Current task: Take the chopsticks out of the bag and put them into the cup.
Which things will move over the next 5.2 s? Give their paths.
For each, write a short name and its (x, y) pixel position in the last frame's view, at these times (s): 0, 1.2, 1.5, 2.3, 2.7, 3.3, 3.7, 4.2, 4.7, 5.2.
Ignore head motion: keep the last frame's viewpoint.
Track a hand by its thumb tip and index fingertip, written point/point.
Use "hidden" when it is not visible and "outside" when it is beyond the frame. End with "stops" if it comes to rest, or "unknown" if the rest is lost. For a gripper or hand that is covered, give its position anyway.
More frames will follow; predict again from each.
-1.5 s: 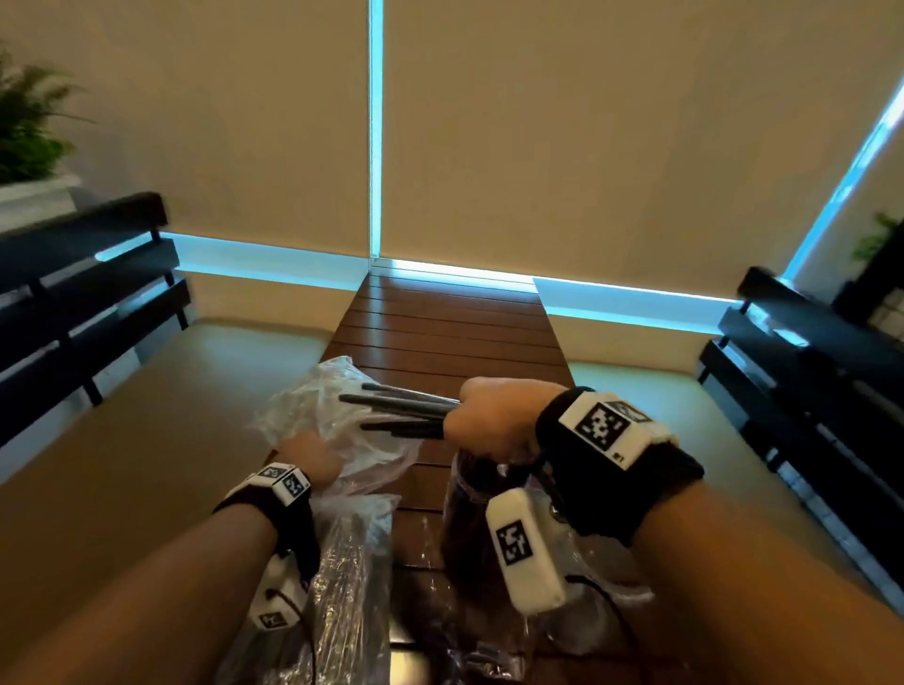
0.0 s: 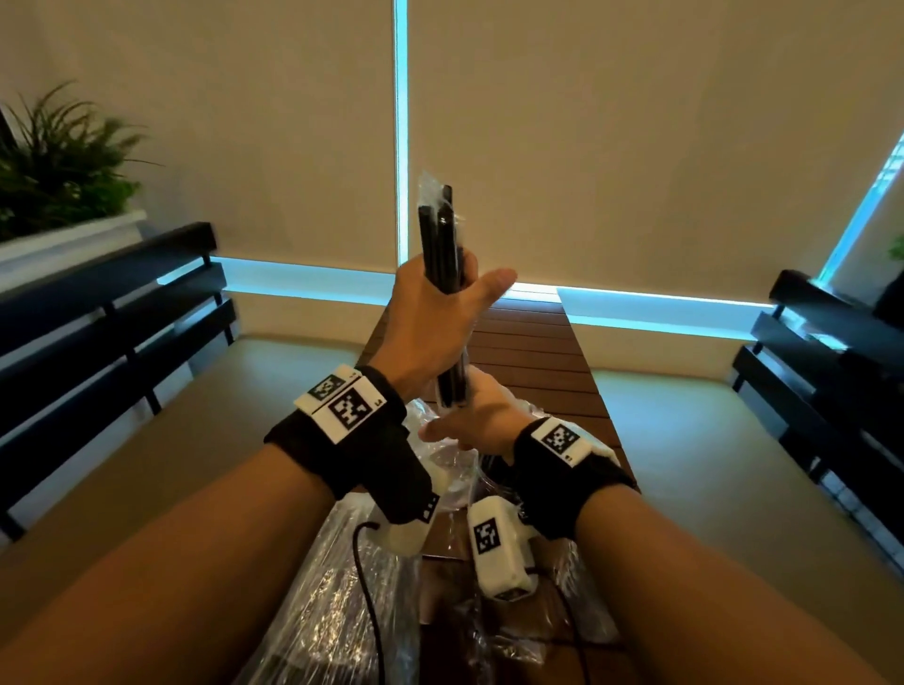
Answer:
bundle of wrapped black chopsticks: (444, 290) (459, 369) (477, 359) (465, 355) (461, 347) (485, 360) (478, 369) (479, 366) (484, 372) (480, 408)
left hand: (506, 267)/(471, 291) (493, 337)/(478, 358) (513, 339)/(501, 356) (491, 329)/(481, 338) (476, 323)/(466, 329) (521, 366)/(501, 365) (522, 371)/(507, 364) (511, 368)/(502, 366) (512, 376)/(510, 365) (508, 408)/(497, 397)
right hand: (414, 434)/(432, 391) (483, 469)/(529, 431) (491, 463)/(530, 427) (498, 460)/(532, 428) (490, 459)/(526, 431) (480, 455)/(523, 424) (482, 457)/(526, 427) (478, 462)/(522, 422) (472, 453)/(522, 418) (478, 471)/(518, 419)

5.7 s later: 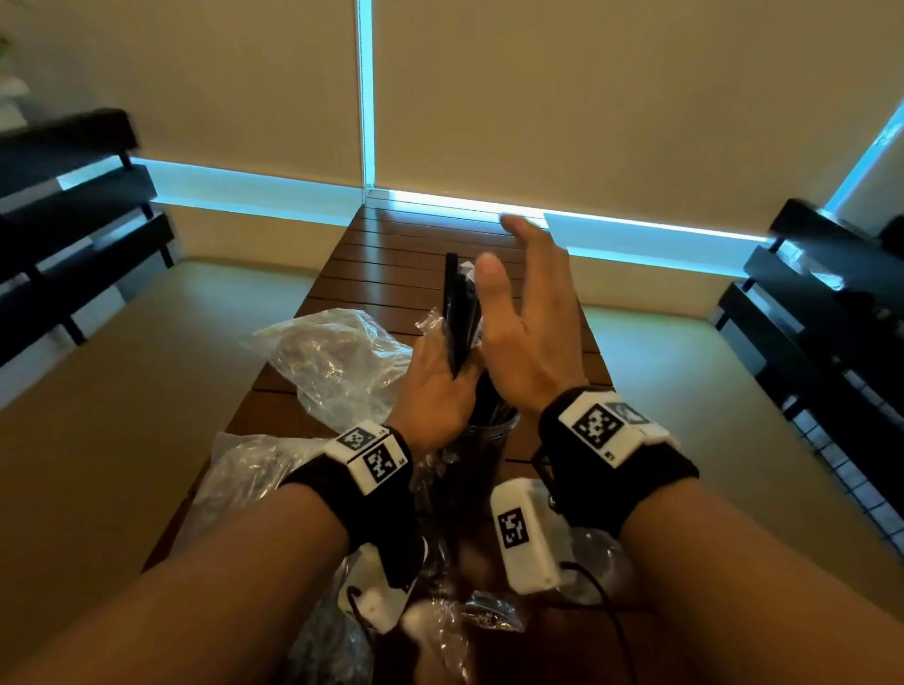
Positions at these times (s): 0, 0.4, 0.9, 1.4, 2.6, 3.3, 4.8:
clear plastic bag of chopsticks: (261, 516) (261, 516) (261, 516) (261, 516) (261, 516) (180, 637) hidden
left hand: (488, 336)/(493, 329) (486, 358)/(484, 340) (508, 431)/(489, 358) (510, 419)/(505, 373) (492, 441)/(456, 385) (274, 488)/(236, 495) (441, 395)/(396, 386)
right hand: (487, 257)/(502, 217) (441, 289)/(437, 303) (426, 321)/(428, 300) (428, 321)/(459, 296) (446, 326)/(473, 313) (294, 552)/(310, 502) (411, 344)/(425, 348)

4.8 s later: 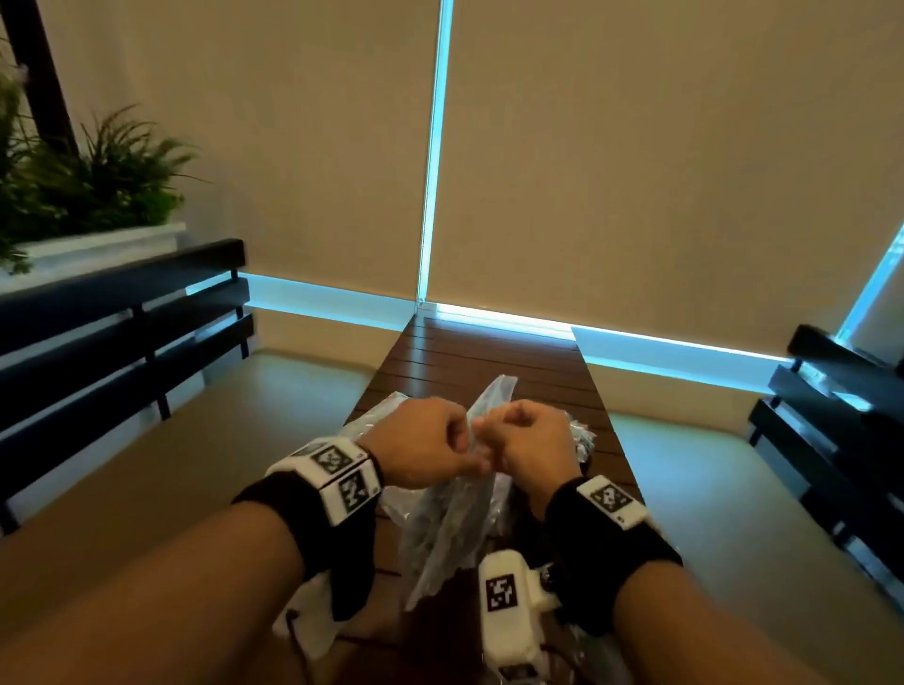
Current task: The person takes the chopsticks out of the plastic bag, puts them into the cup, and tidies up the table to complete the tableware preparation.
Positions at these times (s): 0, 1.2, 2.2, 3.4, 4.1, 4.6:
bundle of wrapped black chopsticks: hidden hidden hidden hidden (623, 576) (655, 452)
clear plastic bag of chopsticks: (445, 494) (451, 498) (458, 574) (447, 531) (467, 563) (454, 529)
left hand: (492, 463)/(461, 454) (431, 417)/(416, 436) (452, 540)/(428, 569) (443, 504)/(428, 453) (473, 551)/(445, 543) (531, 460)/(519, 460)
right hand: (471, 425)/(481, 429) (509, 442)/(511, 432) (471, 534)/(482, 538) (468, 556)/(475, 523) (666, 582)/(692, 624) (690, 505)/(708, 538)

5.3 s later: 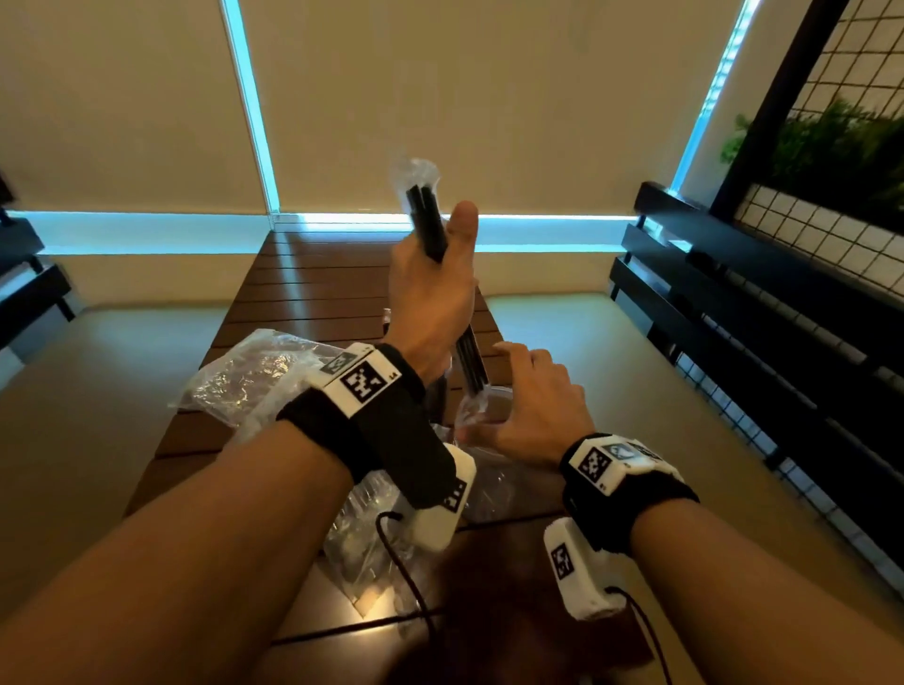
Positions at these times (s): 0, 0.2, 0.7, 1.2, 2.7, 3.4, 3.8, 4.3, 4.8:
bundle of wrapped black chopsticks: (446, 275) (472, 313) (473, 393) (489, 408) (457, 418) stops
bundle of wrapped black chopsticks: hidden hidden hidden hidden hidden hidden hidden (379, 447) (444, 385)
clear plastic bag of chopsticks: (332, 466) (332, 466) (332, 466) (332, 466) (289, 470) (287, 475) (285, 474) (310, 477) (319, 483)
left hand: (466, 200)/(457, 260) (499, 257)/(483, 305) (499, 394)/(482, 407) (529, 412)/(476, 390) (341, 455)/(332, 450) (300, 492)/(298, 440) (302, 490)/(294, 436) (310, 478)/(297, 462) (320, 480)/(306, 456)
right hand: (454, 428)/(493, 346) (466, 459)/(515, 374) (478, 465)/(516, 390) (469, 476)/(519, 391) (357, 480)/(362, 485) (333, 502)/(339, 505) (340, 483)/(348, 491) (409, 461)/(423, 453) (499, 397)/(539, 401)

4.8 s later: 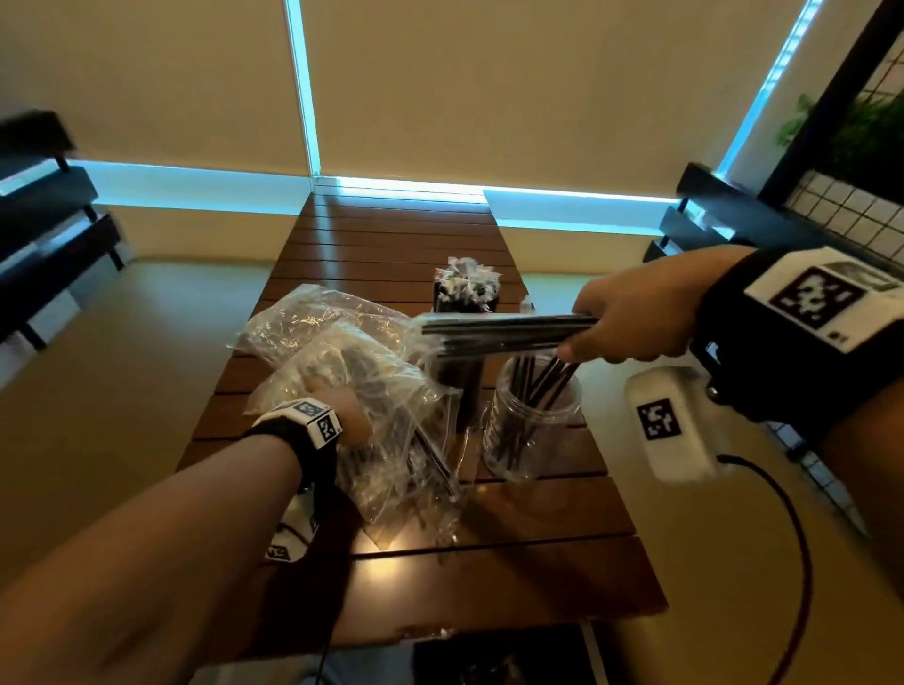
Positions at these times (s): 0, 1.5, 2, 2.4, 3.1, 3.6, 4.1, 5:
bundle of wrapped black chopsticks: (506, 333) (530, 343) hidden hidden hidden hidden hidden hidden
clear plastic bag of chopsticks: (370, 424) (348, 382) (348, 382) (348, 382) (348, 382) (348, 382) (349, 401) (336, 417)
left hand: (368, 423)/(353, 402) (577, 360)/(537, 326) (586, 332)/(535, 248) (571, 345)/(551, 281) (544, 359)/(560, 297) (445, 341)/(422, 335) (401, 416)/(401, 405) (367, 386)/(357, 404)
right hand: (556, 348)/(596, 353) (491, 411)/(524, 369) (486, 415)/(529, 356) (491, 401)/(522, 363) (482, 417)/(544, 357) (486, 361)/(546, 364) (435, 446)/(437, 446) (373, 434)/(374, 440)

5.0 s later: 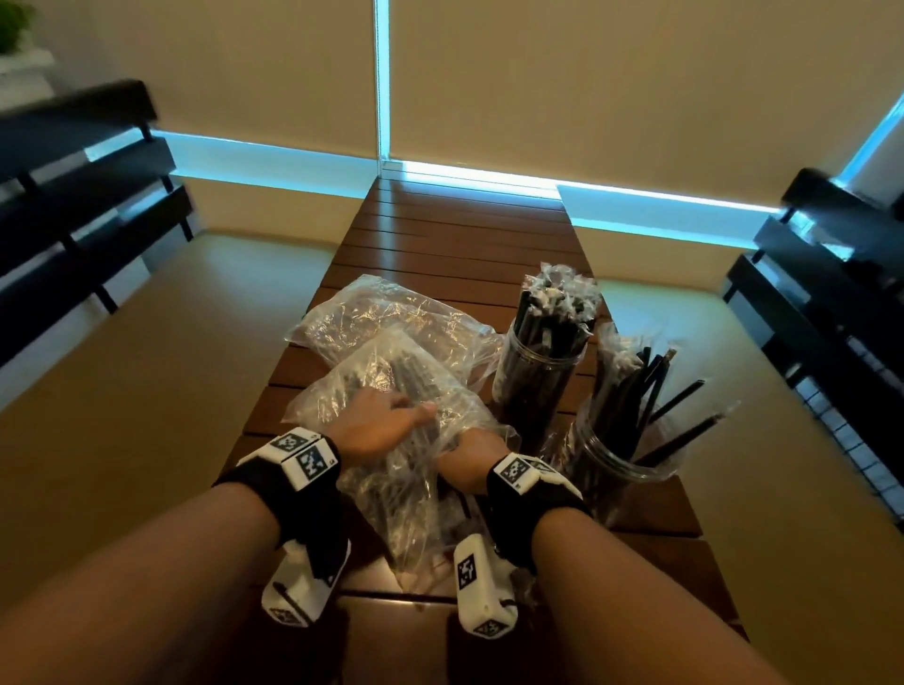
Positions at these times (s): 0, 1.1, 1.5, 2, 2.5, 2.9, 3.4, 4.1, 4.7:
bundle of wrapped black chopsticks: hidden (496, 458) (618, 460) (600, 321) (700, 165) (748, 129) (790, 122) (677, 286) (638, 374)
clear plastic bag of chopsticks: (400, 438) (433, 449) (439, 457) hidden hidden hidden hidden hidden hidden
left hand: (435, 403)/(418, 418) (457, 466)/(442, 379) (452, 447)/(435, 377) (680, 383)/(666, 356) outside/(888, 147) outside outside (750, 301)/(716, 317) (698, 420)/(647, 365)
right hand: (435, 456)/(435, 462) (514, 492)/(538, 486) (658, 512)/(691, 509) (605, 434)/(627, 426) (580, 397)/(646, 339) (596, 355)/(614, 343) (623, 341)/(603, 304) (647, 485)/(662, 422) (569, 446)/(584, 394)

